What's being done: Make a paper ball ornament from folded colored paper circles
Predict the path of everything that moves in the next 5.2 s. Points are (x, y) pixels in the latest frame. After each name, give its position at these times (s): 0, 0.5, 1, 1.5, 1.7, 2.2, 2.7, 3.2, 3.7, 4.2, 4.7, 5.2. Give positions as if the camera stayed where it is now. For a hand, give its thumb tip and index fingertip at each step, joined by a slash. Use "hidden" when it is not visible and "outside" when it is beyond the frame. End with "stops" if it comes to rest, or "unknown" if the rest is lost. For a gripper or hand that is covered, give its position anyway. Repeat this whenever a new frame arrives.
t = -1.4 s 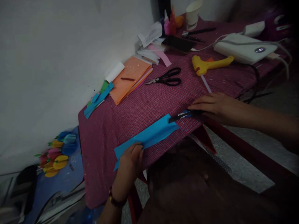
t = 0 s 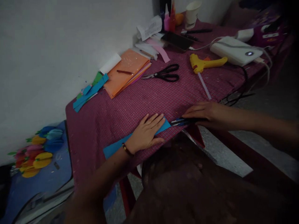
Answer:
dark utility knife: (188, 121) (182, 125) (180, 129) (182, 133) (178, 132) (179, 135) (173, 139) (166, 144) (157, 147) (174, 146) (192, 129) (212, 108)
long blue paper strip: (133, 139) (130, 141) (131, 141) (144, 135) (142, 134) (141, 135) (141, 136) (141, 136) (141, 136) (139, 139) (140, 138) (157, 119)
left hand: (166, 142)/(166, 120) (166, 142)/(165, 119) (166, 142)/(166, 119) (147, 128)/(147, 114) (143, 128)/(142, 116) (144, 128)/(143, 115) unknown
right hand: (194, 120)/(181, 119) (191, 127)/(179, 123) (189, 132)/(177, 127) (191, 134)/(177, 131) (186, 135)/(174, 130) (186, 139)/(175, 132) (180, 143)/(170, 135) (173, 147)/(163, 140) (169, 153)/(158, 145) (185, 151)/(174, 143) (201, 136)/(191, 127) (218, 115)/(208, 105)

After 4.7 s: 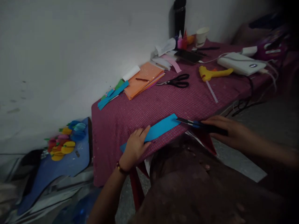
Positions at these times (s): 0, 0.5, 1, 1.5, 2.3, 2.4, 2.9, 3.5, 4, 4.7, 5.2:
dark utility knife: (201, 126) (219, 108) (202, 114) (197, 117) (190, 122) (190, 123) (187, 126) (185, 128) (179, 131) (177, 133) (173, 136)
long blue paper strip: (153, 132) (170, 116) (177, 113) (178, 119) (172, 118) (173, 118) (172, 118) (170, 122) stops
left hand: (150, 141)/(150, 127) (164, 127)/(165, 128) (165, 118)/(161, 121) (166, 120)/(167, 120) (161, 125)/(160, 121) (166, 133)/(165, 122) (165, 135)/(167, 122) (162, 126)/(166, 118) (162, 125)/(166, 118) (149, 131)/(151, 121) (150, 130)/(151, 121)
right hand: (209, 131)/(199, 124) (225, 114)/(215, 106) (200, 115)/(193, 115) (195, 128)/(190, 125) (193, 124)/(185, 119) (194, 124)/(185, 120) (190, 128)/(183, 123) (190, 131)/(182, 125) (183, 134)/(176, 128) (181, 136)/(174, 130) (178, 139)/(171, 133)

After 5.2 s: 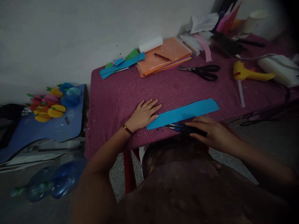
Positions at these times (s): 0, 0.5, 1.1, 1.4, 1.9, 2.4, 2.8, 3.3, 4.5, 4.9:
dark utility knife: (185, 129) (177, 130) (172, 131) (169, 132) (187, 94) (187, 89) (187, 90) (187, 90) (183, 90) (183, 90)
long blue paper strip: (183, 114) (183, 114) (182, 114) (180, 112) (175, 114) (175, 114) (175, 114) (175, 114) (118, 63) (122, 66)
left hand: (158, 116)/(161, 106) (158, 116)/(161, 106) (158, 116)/(162, 106) (158, 117)/(161, 106) (156, 112)/(157, 105) (154, 112)/(156, 107) (144, 104)/(146, 106) (149, 107)/(149, 108) (106, 56)/(109, 61) (120, 65)/(115, 53)
right hand: (189, 133)/(182, 125) (181, 134)/(175, 125) (174, 135)/(169, 127) (172, 135)/(167, 127) (192, 102)/(187, 95) (203, 93)/(199, 87) (200, 100)/(197, 90) (201, 99)/(197, 92) (158, 100)/(153, 103) (160, 103)/(155, 103)

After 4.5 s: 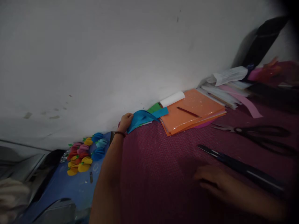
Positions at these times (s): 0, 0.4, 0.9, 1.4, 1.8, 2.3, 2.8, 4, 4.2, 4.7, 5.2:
long blue paper strip: (142, 117) (145, 117) (133, 122) (133, 122) (133, 122) (133, 122) (133, 122) (133, 122) (133, 122) (133, 122) (127, 124)
bunch of blue paper scraps: (150, 118) (150, 118) (151, 112) (130, 114) (131, 116) (131, 118) (129, 119) (146, 117) (146, 117) (148, 116) (145, 119)
green paper rectangle: hidden hidden hidden (138, 109) (151, 114) (155, 111) (146, 113) (160, 133) (164, 157) stops
left hand: (132, 115)/(134, 117) (144, 119)/(139, 109) (153, 115)/(152, 113) (136, 114)/(142, 116) (131, 117)/(139, 117) (131, 119)/(136, 116) (130, 119)/(136, 120) (134, 115)/(140, 111) (133, 114)/(139, 111) (148, 122)/(144, 112) (143, 126)/(140, 111)
right hand: (198, 183)/(192, 184) (202, 187)/(193, 183) (205, 186)/(196, 181) (174, 138)/(173, 141) (155, 110)/(154, 109) (149, 115)/(149, 109) (147, 104)/(143, 101) (172, 126)/(169, 122) (170, 136)/(166, 132) (163, 115)/(163, 113) (159, 121)/(161, 123)

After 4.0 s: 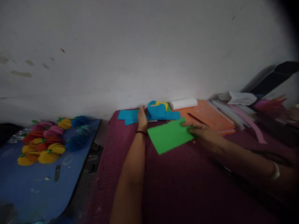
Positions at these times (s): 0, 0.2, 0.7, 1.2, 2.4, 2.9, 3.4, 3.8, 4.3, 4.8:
long blue paper strip: (135, 115) (135, 115) (133, 115) (126, 115) (129, 131) (129, 131) (132, 136) hidden hidden hidden
bunch of blue paper scraps: (154, 113) (153, 113) (154, 113) (151, 115) (152, 128) (146, 128) (142, 135) (130, 130) (130, 120) (116, 95)
green paper rectangle: (171, 136) (170, 165) stops
stack of colored paper circles: (158, 105) (158, 105) (158, 105) (158, 105) (149, 112) (144, 114) (150, 109) (156, 108) (159, 109) (168, 134)
left hand: (140, 106)/(146, 105) (139, 106)/(145, 105) (152, 120)/(149, 107) (146, 122)/(146, 105) (146, 125)/(147, 125) (148, 126)/(148, 125) (151, 129)/(151, 129) (146, 121)/(146, 122) (133, 116)/(136, 119) (109, 106)/(109, 111)
right hand: (187, 131)/(182, 126) (182, 142)/(174, 135) (171, 116)/(171, 115) (167, 122)/(168, 125) (150, 107)/(151, 106) (145, 113)/(145, 110) (149, 108)/(149, 106) (154, 109)/(152, 105) (158, 110)/(156, 106) (186, 182)/(178, 182)

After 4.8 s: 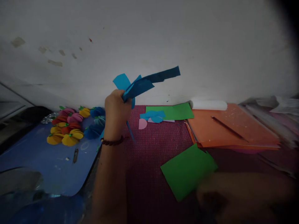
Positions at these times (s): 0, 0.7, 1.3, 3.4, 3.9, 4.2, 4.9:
bunch of blue paper scraps: (138, 87) (144, 87) (149, 89) (151, 93) (150, 92) (149, 94) (164, 114)
stack of colored paper circles: (193, 139) (220, 215) stops
pink paper circle: (143, 124) (143, 124) (143, 124) (143, 124) (140, 125) (158, 136) (279, 213)
left hand: (128, 99)/(128, 103) (132, 99)/(133, 102) (137, 100)/(138, 103) (140, 102)/(141, 105) (138, 102)/(140, 104) (139, 102)/(140, 105) (212, 142)/(206, 133)
right hand: (209, 198)/(198, 194) (155, 108)/(153, 110) unknown

